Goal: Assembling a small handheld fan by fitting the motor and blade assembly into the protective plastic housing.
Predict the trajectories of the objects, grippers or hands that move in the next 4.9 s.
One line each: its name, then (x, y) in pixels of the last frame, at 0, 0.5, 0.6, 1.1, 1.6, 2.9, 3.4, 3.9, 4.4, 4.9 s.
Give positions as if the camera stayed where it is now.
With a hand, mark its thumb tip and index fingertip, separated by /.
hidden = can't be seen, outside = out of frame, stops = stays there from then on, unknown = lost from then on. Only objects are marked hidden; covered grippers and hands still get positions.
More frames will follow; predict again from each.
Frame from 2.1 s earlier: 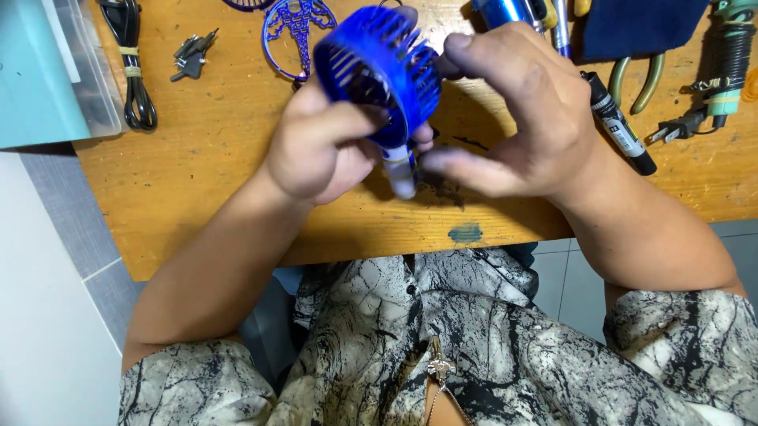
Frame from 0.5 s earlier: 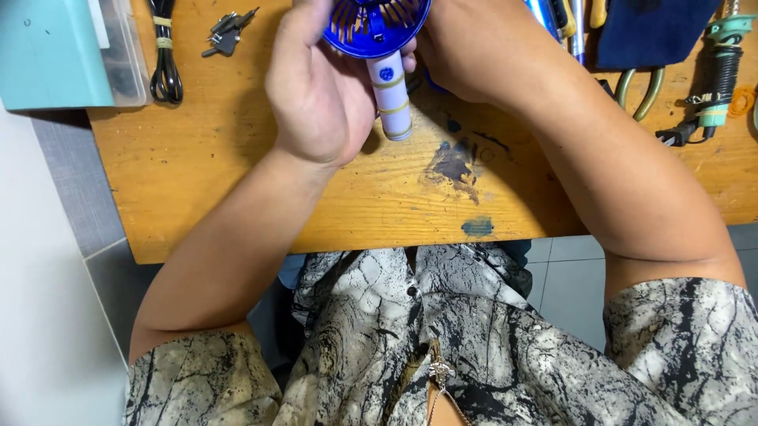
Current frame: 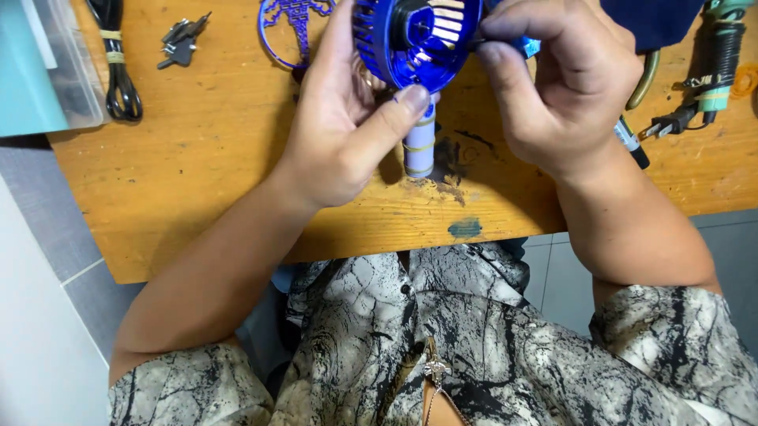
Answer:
blue handheld fan housing with lavender handle: (417, 50) (328, 26) (343, 31) (415, 46) (434, 61) (417, 60) (417, 60) (413, 63) (415, 69) (416, 70)
left hand: (423, 90)/outside (323, 22)/outside (331, 27)/outside (416, 75)/outside (437, 107)/outside (413, 91)/(395, 9) (413, 88)/(394, 9) (414, 86)/(396, 9) (412, 98)/(396, 18) (414, 97)/(400, 20)
right hand: (491, 31)/(494, 27) outside/(489, 1) outside (461, 48)/(469, 40) (460, 53)/(473, 50) (440, 69)/(457, 67) (459, 54)/(476, 58) (459, 55)/(468, 54) (459, 71)/(473, 71) (460, 66)/(473, 65)

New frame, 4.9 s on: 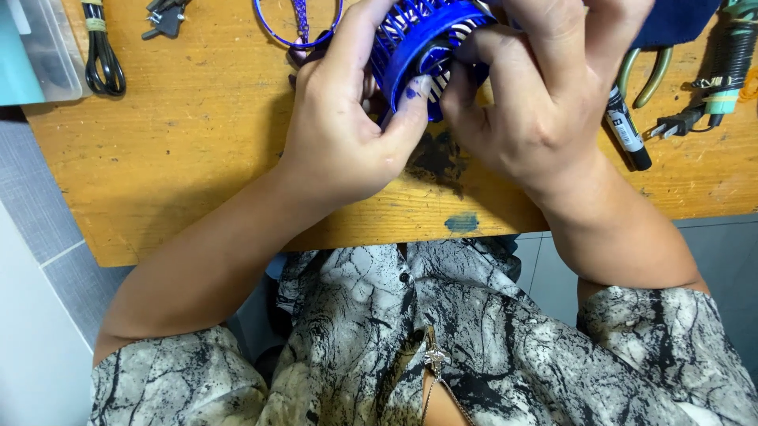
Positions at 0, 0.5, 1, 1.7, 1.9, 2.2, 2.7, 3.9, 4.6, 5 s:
blue handheld fan housing with lavender handle: (424, 57) (428, 54) (432, 60) (431, 62) (430, 59) (435, 54) (431, 52) (431, 61) (438, 75) (435, 81)
left hand: (420, 85)/(409, 0) (419, 84)/outside (415, 91)/outside (412, 74)/(411, 7) (413, 75)/outside (409, 76)/outside (407, 68)/outside (410, 72)/(421, 6) (410, 126)/(450, 14) (406, 138)/(448, 13)
right hand: (471, 54)/(485, 54) (490, 42)/(493, 48) (474, 41)/(475, 47) (441, 83)/(450, 44) (433, 78)/(450, 41) (429, 75)/(448, 41) (420, 69)/(437, 35) (440, 58)/(440, 52) (464, 76)/(456, 48) (449, 83)/(454, 55)

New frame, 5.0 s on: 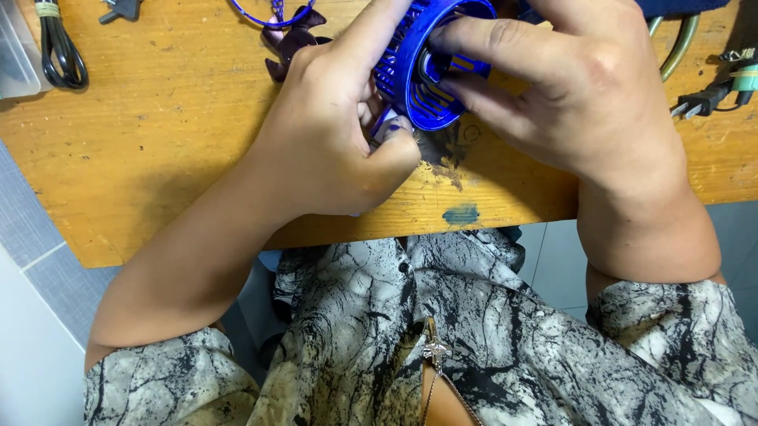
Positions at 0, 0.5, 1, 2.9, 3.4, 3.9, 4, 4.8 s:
blue handheld fan housing with lavender handle: (424, 64) (424, 65) (428, 61) outside (424, 7) (415, 29) (414, 30) (416, 37)
left hand: (392, 130)/outside (392, 129)/outside (395, 119)/outside outside (431, 82)/outside (420, 76)/outside (411, 74)/outside (395, 62)/outside
right hand: (441, 65)/(446, 33) (447, 53)/(449, 29) (450, 61)/(465, 16) outside (461, 16)/outside (445, 53)/(475, 16) (443, 55)/(468, 24) (455, 11)/(465, 25)

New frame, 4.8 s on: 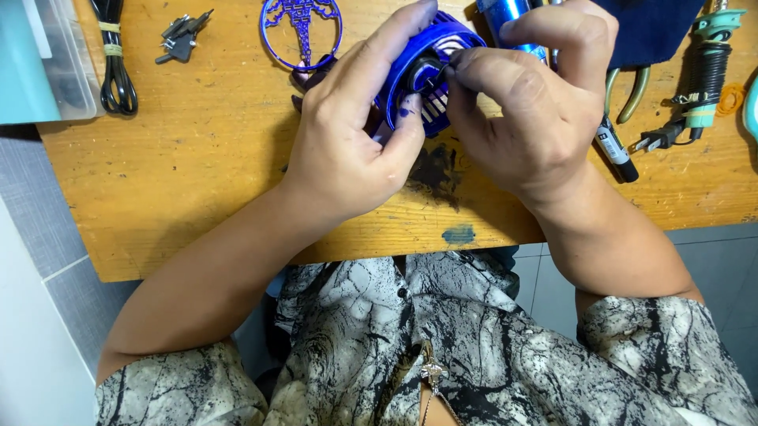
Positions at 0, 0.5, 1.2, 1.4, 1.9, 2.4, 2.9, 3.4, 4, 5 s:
blue handheld fan housing with lavender handle: (426, 77) (427, 84) (427, 98) (426, 99) (421, 100) (422, 99) (420, 100) (419, 94) (417, 92) (405, 80)
left hand: (408, 96)/(420, 10) (409, 104)/(422, 19) (409, 122)/(433, 31) (408, 124)/(433, 34) (406, 125)/(430, 35) (401, 128)/(432, 39) (400, 132)/(430, 40) (397, 117)/(426, 30) (401, 121)/(426, 28) (388, 103)/(416, 26)
right hand: (459, 58)/(466, 69) (456, 74)/(471, 88) (457, 85)/(484, 109) (450, 81)/(485, 106) (459, 73)/(469, 98) (471, 97)/(467, 100) (466, 81)/(452, 91) (458, 83)/(458, 106) (440, 103)/(431, 86) (410, 117)/(410, 65)

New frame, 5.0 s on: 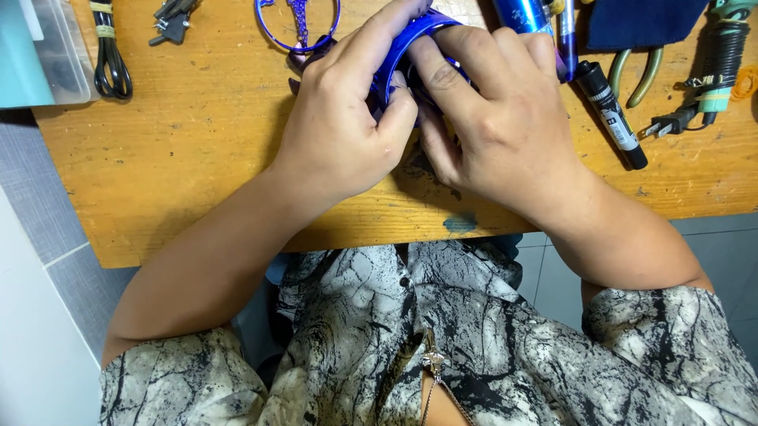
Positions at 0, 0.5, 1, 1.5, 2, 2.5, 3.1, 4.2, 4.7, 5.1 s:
blue handheld fan housing with lavender handle: (409, 57) (440, 45) (429, 47) (426, 53) (420, 47) (431, 57) (432, 54) (435, 71) (429, 61) (424, 64)
left hand: (390, 82)/outside (419, 109)/outside (422, 83)/(408, 1) (410, 93)/outside (415, 74)/outside (414, 82)/outside (404, 88)/outside (405, 92)/outside (396, 82)/outside (395, 78)/(411, 3)
right hand: (414, 97)/(414, 40) (441, 65)/(475, 14) (434, 78)/(451, 30) (430, 72)/(441, 55) (443, 55)/(457, 43) (456, 49)/(468, 44) (457, 33)/(476, 36) (466, 49)/(473, 51) (434, 102)/(450, 40) (420, 103)/(435, 38)

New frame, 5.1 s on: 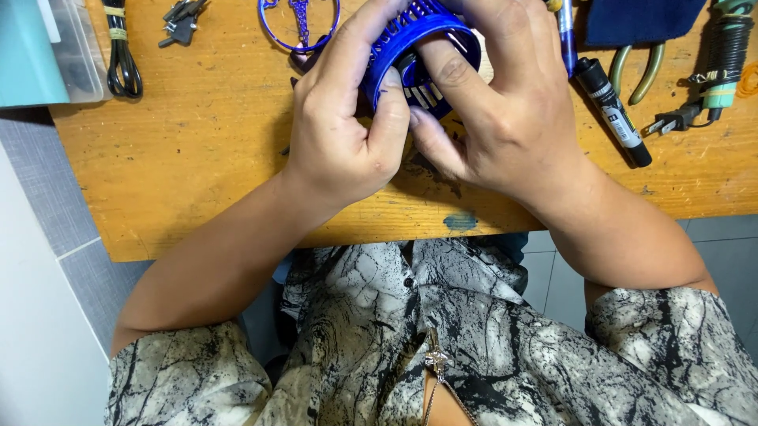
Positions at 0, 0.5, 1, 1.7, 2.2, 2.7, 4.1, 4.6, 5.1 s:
blue handheld fan housing with lavender handle: (415, 59) (415, 63) (414, 65) (415, 66) (417, 66) (438, 71) (386, 2) (386, 3) outside
left hand: (387, 73)/(399, 0) (385, 67)/(404, 5) (379, 61)/(400, 5) (388, 77)/(409, 9) (396, 69)/outside (427, 111)/outside (397, 24)/outside (396, 28)/outside outside
right hand: (411, 98)/(425, 34) (407, 101)/(425, 41) (407, 115)/(433, 55) (408, 106)/(430, 48) (423, 89)/(436, 42) (444, 73)/(457, 20) unknown

